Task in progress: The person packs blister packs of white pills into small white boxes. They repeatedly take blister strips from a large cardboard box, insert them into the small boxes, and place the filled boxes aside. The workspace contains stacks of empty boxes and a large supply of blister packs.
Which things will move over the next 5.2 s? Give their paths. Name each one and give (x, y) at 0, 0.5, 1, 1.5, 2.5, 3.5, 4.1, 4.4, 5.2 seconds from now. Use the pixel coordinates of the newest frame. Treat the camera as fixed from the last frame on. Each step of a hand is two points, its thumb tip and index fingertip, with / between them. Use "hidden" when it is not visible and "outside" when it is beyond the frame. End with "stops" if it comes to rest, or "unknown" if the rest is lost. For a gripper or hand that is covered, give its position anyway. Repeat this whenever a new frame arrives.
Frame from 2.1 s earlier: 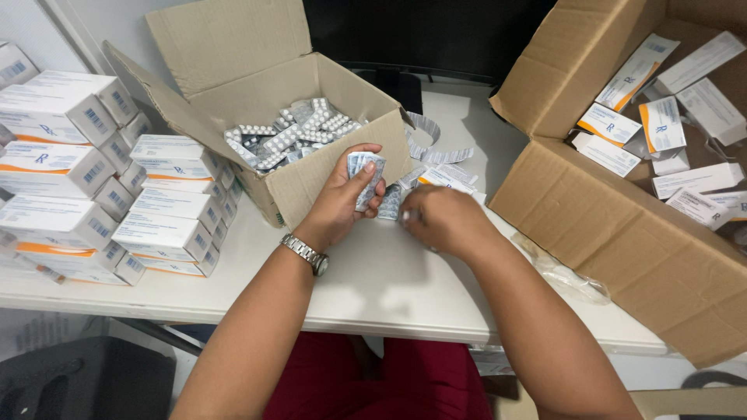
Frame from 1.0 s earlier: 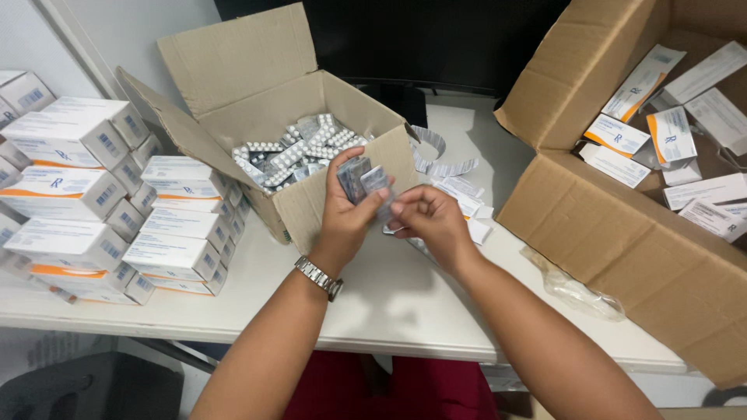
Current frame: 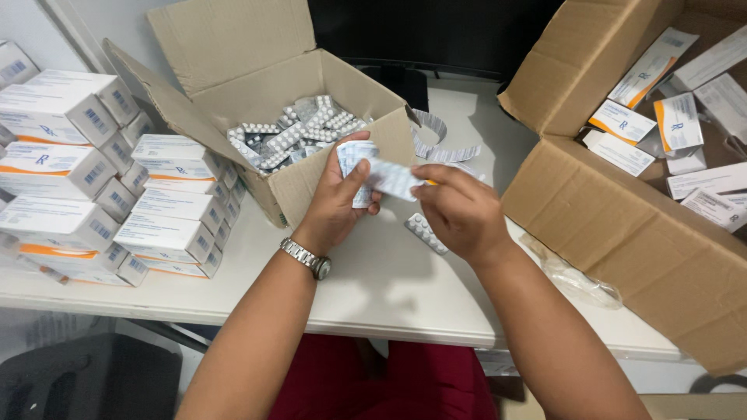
stack of blister packs: (357, 169) (351, 164) (381, 187) (365, 172) (388, 186) (372, 178) (391, 191) (392, 194) (399, 194)
blister strip of white pills: (394, 178) (385, 181) (393, 203) hidden hidden hidden hidden hidden hidden
blister strip of white pills: (426, 233) (426, 233) (426, 233) (424, 227) (405, 180) hidden hidden hidden hidden
left hand: (368, 160)/(366, 133) (377, 173)/(360, 132) (398, 194)/(395, 163) (385, 178)/(373, 142) (399, 192)/(399, 164) (383, 177)/(374, 145) (413, 221)/(399, 158) (417, 223)/(394, 154) (416, 214)/(398, 156)
right hand: (418, 192)/(419, 189) (405, 190)/(409, 159) (407, 190)/(406, 173) (420, 238)/(416, 208) (402, 190)/(415, 167) (397, 198)/(403, 195) (416, 202)/(412, 196) (413, 202)/(415, 185) (403, 210)/(408, 175)

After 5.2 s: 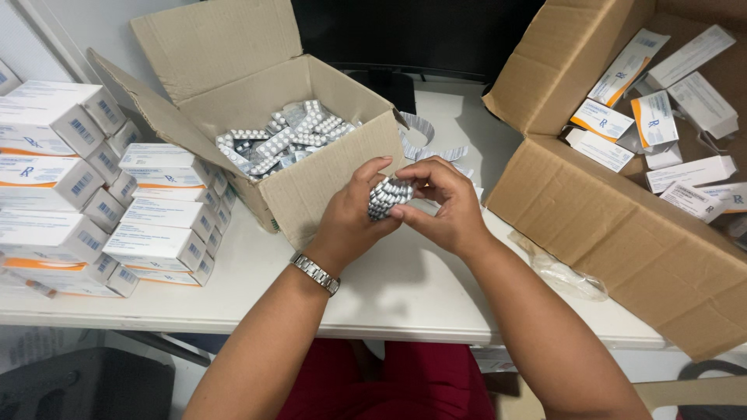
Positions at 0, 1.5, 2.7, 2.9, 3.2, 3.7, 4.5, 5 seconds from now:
stack of blister packs: (390, 196) (409, 211) (410, 238) (409, 235) (409, 234) (405, 220) (342, 171) (343, 175)
blister strip of white pills: hidden (329, 123) (295, 106) (304, 107) (303, 120) (315, 141) (363, 174) hidden
blister strip of white pills: hidden hidden hidden hidden hidden (322, 159) (391, 177) (384, 151)
left hand: (406, 215)/(387, 159) (413, 229)/(414, 188) (404, 253)/(412, 224) (402, 250)/(414, 212) (403, 251)/(416, 212) (402, 246)/(415, 205) (349, 168)/(343, 138) (353, 169)/(340, 137)
right hand: (393, 211)/(398, 177) (330, 131)/(320, 113) (286, 121)/(298, 129) (291, 108)/(296, 122) (297, 121)/(310, 135) (319, 153)/(311, 143) (373, 170)/(378, 166) (374, 163)/(370, 151)

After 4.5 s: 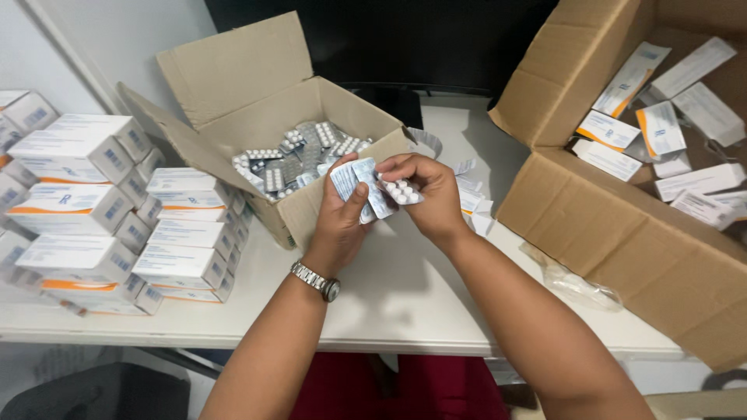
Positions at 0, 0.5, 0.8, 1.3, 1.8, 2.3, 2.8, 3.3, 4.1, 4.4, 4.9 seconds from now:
stack of blister packs: (354, 187) (354, 190) (354, 190) (354, 186) (387, 206) (393, 208) (384, 202) (387, 204) (390, 208) (407, 204) (445, 183)
blister strip of white pills: (402, 191) (394, 166) (388, 160) (381, 195) hidden hidden hidden hidden hidden hidden hidden
left hand: (360, 184)/(354, 154) (364, 185)/(351, 154) (366, 186)/(350, 153) (369, 187)/(352, 155) (407, 217)/(379, 176) (407, 221)/(385, 189) (389, 213)/(370, 175) (386, 223)/(385, 183) (389, 228)/(384, 192) (403, 227)/(398, 187) (440, 186)/(424, 153)
right hand: (384, 185)/(388, 181) (384, 178)/(380, 166) (389, 180)/(388, 156) (390, 198)/(385, 189) (403, 215)/(401, 198) (402, 228)/(388, 199) (390, 226)/(388, 193) (390, 230)/(389, 197) (394, 242)/(392, 198) (408, 227)/(385, 177) (447, 183)/(436, 151)

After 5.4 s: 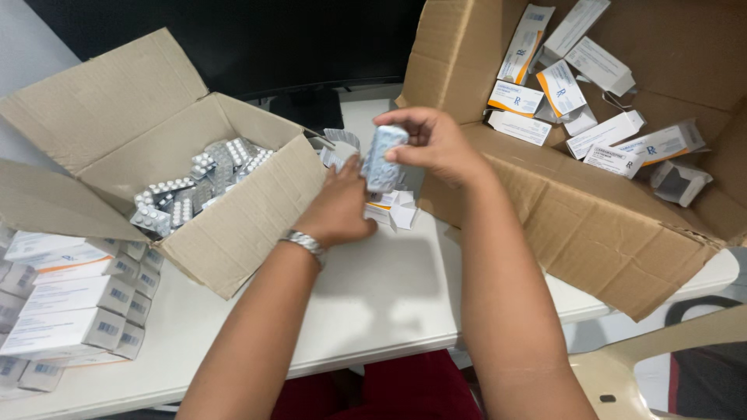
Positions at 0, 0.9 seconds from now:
stack of blister packs: (384, 159) (330, 149)
small white and orange medicine box: (381, 204) (314, 189)
left hand: (367, 219)/(375, 173) (339, 197)/(305, 170)
right hand: (388, 157)/(378, 122) (331, 165)/(345, 124)

